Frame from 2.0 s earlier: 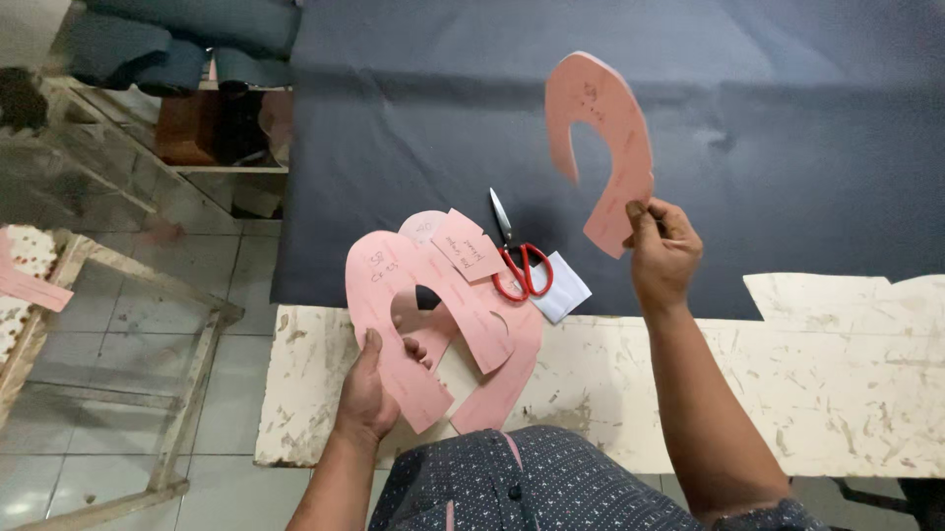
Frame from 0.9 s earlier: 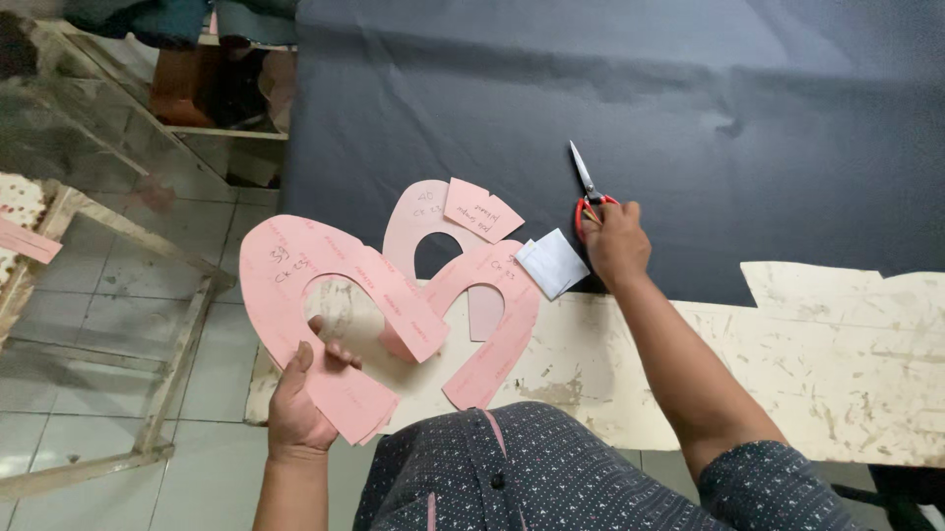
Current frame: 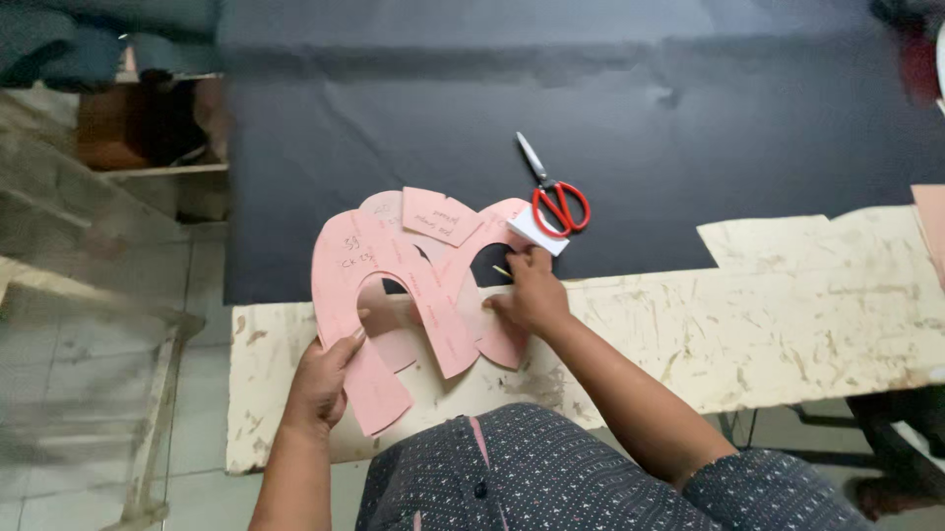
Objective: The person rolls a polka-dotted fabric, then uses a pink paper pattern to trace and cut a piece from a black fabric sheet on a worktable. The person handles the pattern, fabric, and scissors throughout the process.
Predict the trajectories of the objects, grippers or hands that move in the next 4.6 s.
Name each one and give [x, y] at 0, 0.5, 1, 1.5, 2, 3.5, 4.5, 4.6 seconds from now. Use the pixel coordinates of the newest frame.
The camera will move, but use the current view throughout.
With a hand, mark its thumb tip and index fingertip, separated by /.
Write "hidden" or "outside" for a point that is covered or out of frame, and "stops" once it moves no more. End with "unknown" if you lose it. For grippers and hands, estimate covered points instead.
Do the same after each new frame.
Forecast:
stack of pink U-shaped patterns: [381, 273] [435, 276] [433, 284] [438, 287] [441, 281] [530, 304] stops
pink U-shaped pattern marked 39: [369, 261] [427, 256] [427, 270] [438, 276] [441, 274] [483, 282] stops
pink U-shaped pattern marked 36: [495, 236] [522, 252] [547, 294] stops
long cream strip: hidden hidden outside outside outside [809, 413] [721, 356] [716, 360]
thin gold pen refill: [503, 271] [544, 294] [529, 298] [695, 388] [903, 502] [773, 408] [875, 436] [870, 436]
left hand: [353, 335]/[361, 317] [383, 319]/[399, 305] [387, 306]/[400, 301] [416, 314]/[421, 310] [412, 309]/[412, 305] [650, 396]/[654, 395] [443, 290]/[455, 284] [440, 291]/[452, 285]
right hand: [487, 300]/[512, 256] [520, 310]/[540, 312] [509, 321]/[519, 306] [597, 363]/[595, 354] [920, 475]/[899, 460] [723, 379]/[698, 371] [842, 401]/[809, 384] [842, 401]/[805, 382]

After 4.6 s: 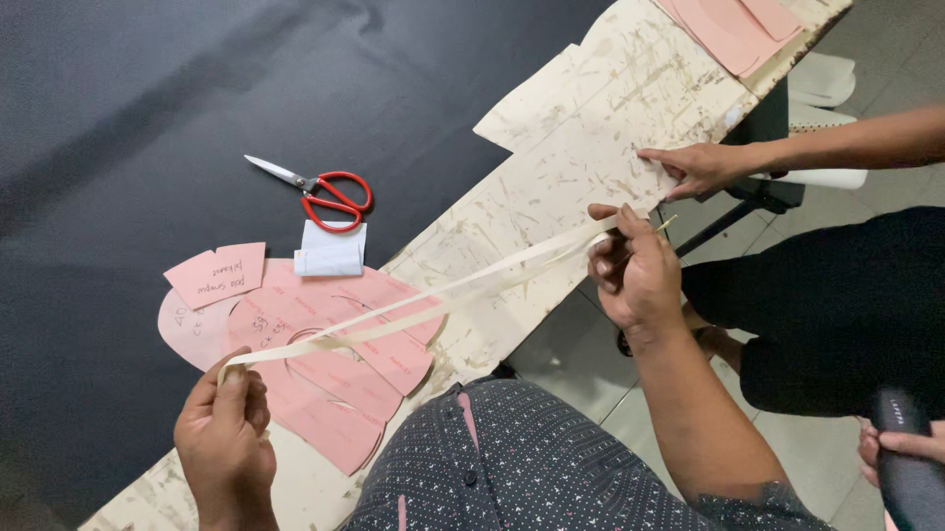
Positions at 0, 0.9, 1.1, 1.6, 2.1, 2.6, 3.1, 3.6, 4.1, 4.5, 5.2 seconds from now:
long cream strip: [428, 299] [419, 334] [408, 354] [412, 309] [480, 309] [497, 309] [521, 324] [565, 304] [583, 326] [572, 341] [581, 313]
thin gold pen refill: [663, 226] hidden hidden hidden hidden hidden [609, 291] [661, 294] [689, 331] [640, 323] [656, 290]
left hand: [235, 370]/[250, 353] [389, 351]/[396, 324] [395, 352]/[403, 325] [215, 325]/[218, 303] [370, 314]/[354, 276] [466, 316]/[482, 319] [504, 356]/[513, 287] [526, 296]/[539, 313] [521, 300]/[551, 281] [540, 356]/[584, 378] [548, 324]/[558, 350]
right hand: [629, 212]/[600, 214] [468, 323]/[438, 280] [436, 398]/[390, 359] [586, 281]/[572, 278] [566, 292]/[543, 277] [541, 309]/[524, 293] [554, 313]/[538, 313] [588, 309]/[581, 295] [611, 349]/[603, 329] [587, 342]/[577, 334] [617, 281]/[605, 280]

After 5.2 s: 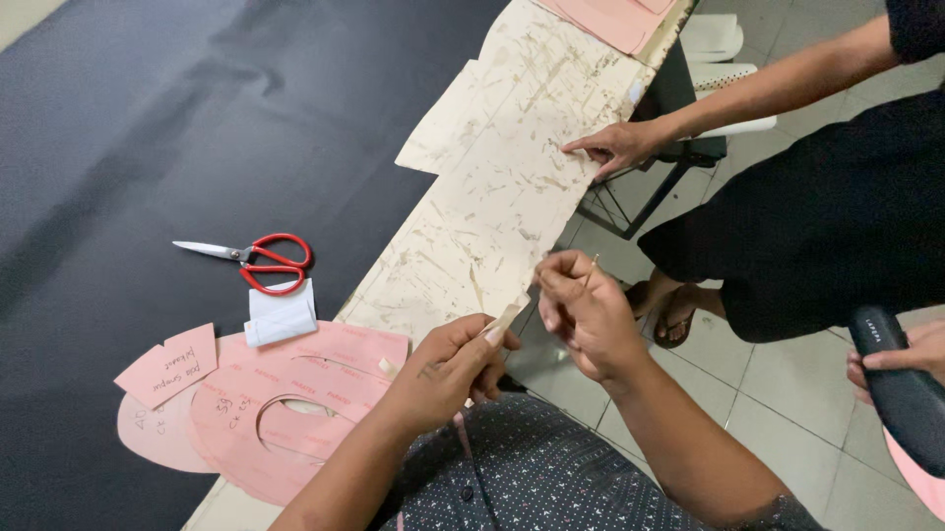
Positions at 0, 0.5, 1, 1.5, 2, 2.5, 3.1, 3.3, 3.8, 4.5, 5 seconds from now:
small notched pink pattern: [168, 366] [168, 366] [168, 366] [168, 366] [168, 366] [168, 366] [168, 366] [168, 366] [168, 366] [168, 366] [151, 329]
stack of pink U-shaped patterns: [254, 409] [254, 409] [254, 409] [254, 409] [254, 409] [254, 409] [254, 409] [252, 409] [225, 436] [232, 428] [247, 369]
pink U-shaped pattern marked 39: [238, 410] [238, 410] [238, 410] [238, 410] [238, 410] [238, 410] [238, 410] [222, 410] [202, 445] [207, 434] [219, 372]
pale pink U-shaped pattern marked 40: [155, 432] [155, 432] [155, 432] [155, 432] [155, 432] [155, 432] [155, 432] [155, 432] [155, 432] [145, 391] [160, 276]
pink U-shaped pattern marked 36: [310, 345] [310, 345] [310, 345] [310, 345] [310, 345] [310, 345] [310, 345] [271, 353] [193, 393] [199, 386] [191, 323]
long cream strip: [509, 314] [513, 307] [548, 267] [531, 226] [552, 183] [544, 184] [607, 168] hidden hidden hidden hidden
thin gold pen refill: [589, 271] [598, 269] [781, 223] [713, 159] [695, 198] [649, 169] [453, 275] [387, 310] [330, 352] [319, 343] hidden
left hand: [494, 330]/[512, 352] [485, 337]/[501, 350] [375, 344]/[383, 339] [394, 285]/[397, 275] [286, 395]/[249, 394] [287, 424]/[238, 445] [294, 424]/[243, 426] [266, 460]/[219, 478] [242, 487]/[237, 491] [239, 479]/[224, 489] [281, 448]/[265, 445]
right hand: [551, 272]/[541, 273] [546, 278]/[543, 278] [725, 196]/[729, 200] [663, 150]/[656, 152] [657, 186]/[656, 190] [614, 183]/[614, 176] [442, 322]/[438, 316] [371, 334]/[371, 306] [330, 393]/[341, 366] [307, 378]/[320, 355] [328, 342]/[328, 331]

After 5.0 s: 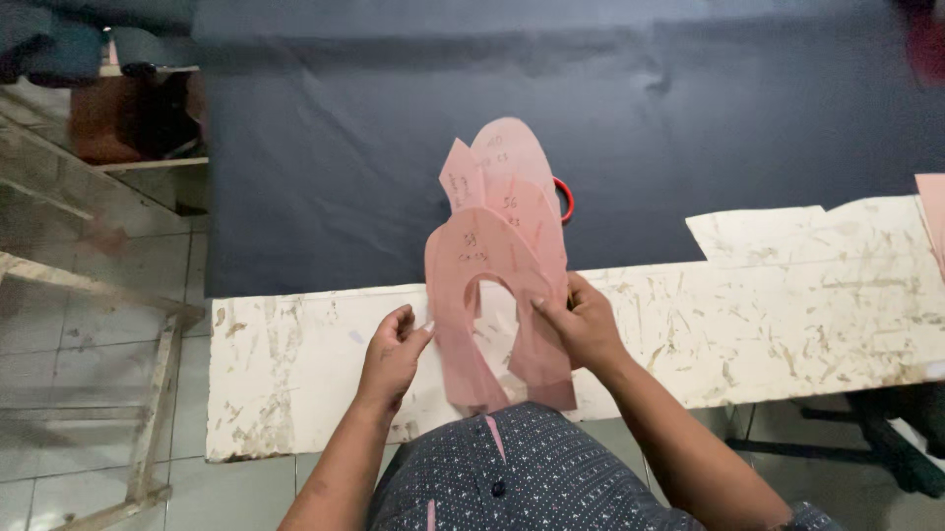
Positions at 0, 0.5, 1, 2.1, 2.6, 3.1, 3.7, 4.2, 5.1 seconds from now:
red-handled scissors: [561, 199] [561, 199] [561, 199] [561, 199] [561, 199] [561, 199] [561, 199] [561, 199] [539, 198]
small notched pink pattern: [461, 177] [468, 217] stops
stack of pink U-shaped patterns: [495, 265] [565, 277] [584, 311] [584, 364] [555, 373] [544, 366] [530, 375] [529, 343] [380, 296]
pink U-shaped pattern marked 39: [475, 248] [548, 272] hidden hidden hidden hidden hidden [533, 350] [373, 290]
pale pink U-shaped pattern marked 40: [505, 153] [566, 201] [595, 265] hidden hidden hidden hidden hidden hidden
pink U-shaped pattern marked 36: [517, 209] [585, 260] hidden hidden hidden hidden hidden hidden hidden
thin gold pen refill: hidden hidden hidden hidden outside hidden hidden hidden [540, 225]
left hand: [428, 324]/[410, 307] [486, 322]/[446, 239] [488, 338]/[510, 329] [508, 370]/[533, 348] [505, 359]/[526, 350] [497, 348]/[514, 340] [487, 362]/[496, 344] [496, 370]/[457, 303] [385, 374]/[383, 355]
right hand: [538, 299]/[539, 290] [612, 338]/[610, 317] [619, 349]/[617, 331] [641, 384]/[635, 340] [870, 303]/[863, 295] [652, 410]/[643, 345] [678, 317]/[667, 308] [576, 406]/[557, 377] [540, 235]/[558, 225]

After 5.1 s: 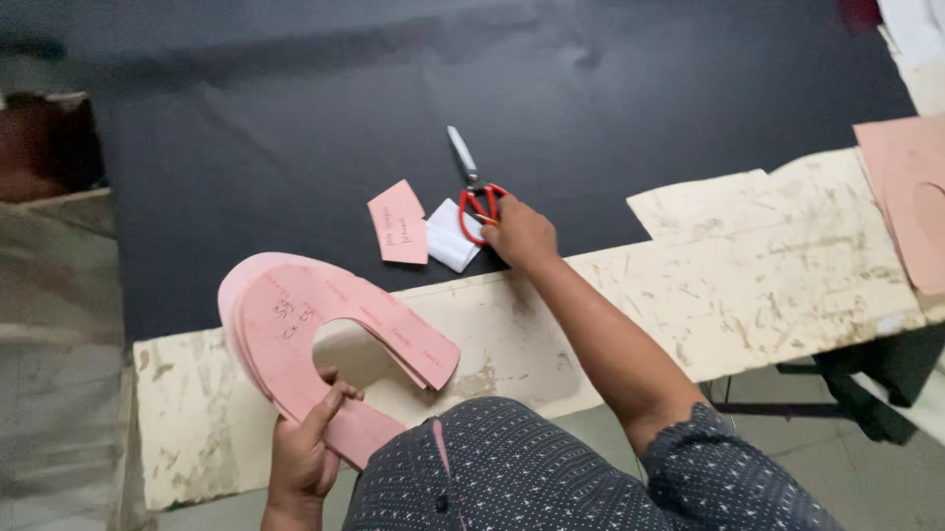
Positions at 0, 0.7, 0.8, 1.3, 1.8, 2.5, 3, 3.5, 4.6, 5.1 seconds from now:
red-handled scissors: [477, 192] [503, 208] stops
folded white paper: [452, 236] [453, 252] [463, 273] [692, 258] [729, 253] [729, 253] [729, 253] hidden [459, 413] [310, 524]
stack of pink U-shaped patterns: [313, 317] [285, 377] [287, 371] [384, 269] [473, 242] [555, 225] [523, 202] [517, 215] [385, 365] [290, 439]
pink U-shaped pattern marked 39: [298, 314] [261, 395] [263, 389] [401, 270] [532, 232] hidden hidden hidden hidden hidden
pink U-shaped pattern marked 37: [918, 180] [918, 180] [918, 180] [918, 180] [918, 180] [754, 183] [640, 193] [615, 196] [421, 387] [253, 505]
rectangular pink sheet: [908, 196] [908, 196] [908, 196] [908, 196] [908, 196] [908, 196] [868, 254] [724, 188] [424, 389] [295, 485]
thin gold pen refill: [484, 218] [472, 268] [488, 288] [701, 289] hidden hidden hidden hidden hidden hidden
left hand: [332, 396]/[330, 376] [311, 456]/[327, 443] [311, 454]/[326, 439] [405, 334]/[423, 336] [537, 299]/[547, 298] [678, 281]/[677, 269] [608, 286]/[607, 265] [589, 278]/[595, 254] [429, 473]/[409, 433] outside
right hand: [485, 229]/[503, 216] [471, 270]/[479, 265] [484, 289]/[494, 282] [686, 276]/[692, 279] [851, 266]/[916, 255] [751, 317]/[738, 314] [915, 331]/outside [845, 297]/[846, 292] [495, 430]/[487, 409] [382, 454]/[371, 440]

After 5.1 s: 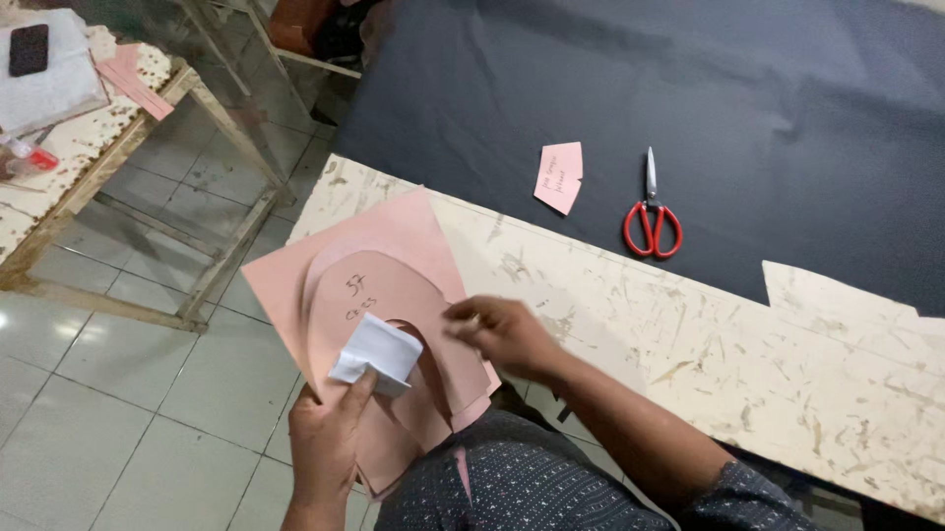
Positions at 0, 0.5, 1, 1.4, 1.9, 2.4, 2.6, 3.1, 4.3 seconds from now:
folded white paper: [376, 354] [248, 309] [195, 234] outside outside outside outside outside hidden
small notched pink pattern: [560, 177] [557, 173] [564, 184] [561, 191] [173, 173] [62, 209] outside [68, 200] [513, 283]
stack of pink U-shaped patterns: [372, 305] [246, 282] [206, 227] outside outside [18, 227] [18, 227] [18, 227] hidden
pink U-shaped pattern marked 37: [368, 298] [194, 247] [145, 172] outside outside outside outside hidden hidden
rectangular pink sheet: [376, 324] [246, 289] [208, 219] outside outside [4, 223] [4, 223] [4, 223] hidden
thin gold pen refill: hidden hidden hidden hidden hidden hidden hidden [138, 221] [607, 399]
left hand: [366, 377]/[359, 366] [231, 320]/[223, 308] [175, 231]/[170, 225] outside outside outside outside/[32, 225] [113, 193]/[127, 199] [526, 267]/[507, 270]
right hand: [460, 335]/[453, 324] [544, 199]/[585, 198] [563, 208]/[583, 212] [562, 196]/[581, 198] [215, 185]/[233, 187] [112, 212]/[132, 213] [47, 216]/[72, 220] [96, 235]/[116, 232] [582, 390]/[594, 395]

